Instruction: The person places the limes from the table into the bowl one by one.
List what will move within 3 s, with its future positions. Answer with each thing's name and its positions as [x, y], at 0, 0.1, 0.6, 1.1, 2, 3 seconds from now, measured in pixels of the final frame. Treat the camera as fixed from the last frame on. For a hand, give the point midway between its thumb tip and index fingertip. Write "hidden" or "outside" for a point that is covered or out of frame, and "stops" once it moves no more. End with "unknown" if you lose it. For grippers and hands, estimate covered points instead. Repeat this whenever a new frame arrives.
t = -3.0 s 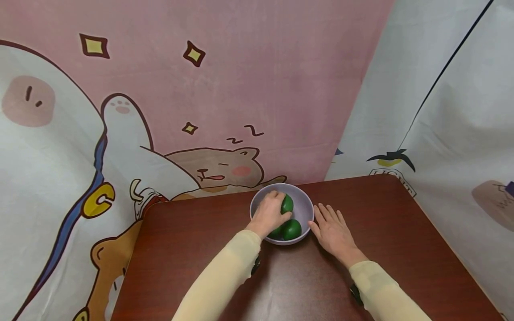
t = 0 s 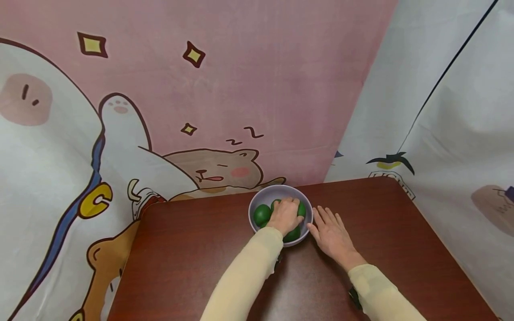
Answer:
left hand: [307, 210] [307, 211] [306, 210] [303, 212] [296, 215] unknown

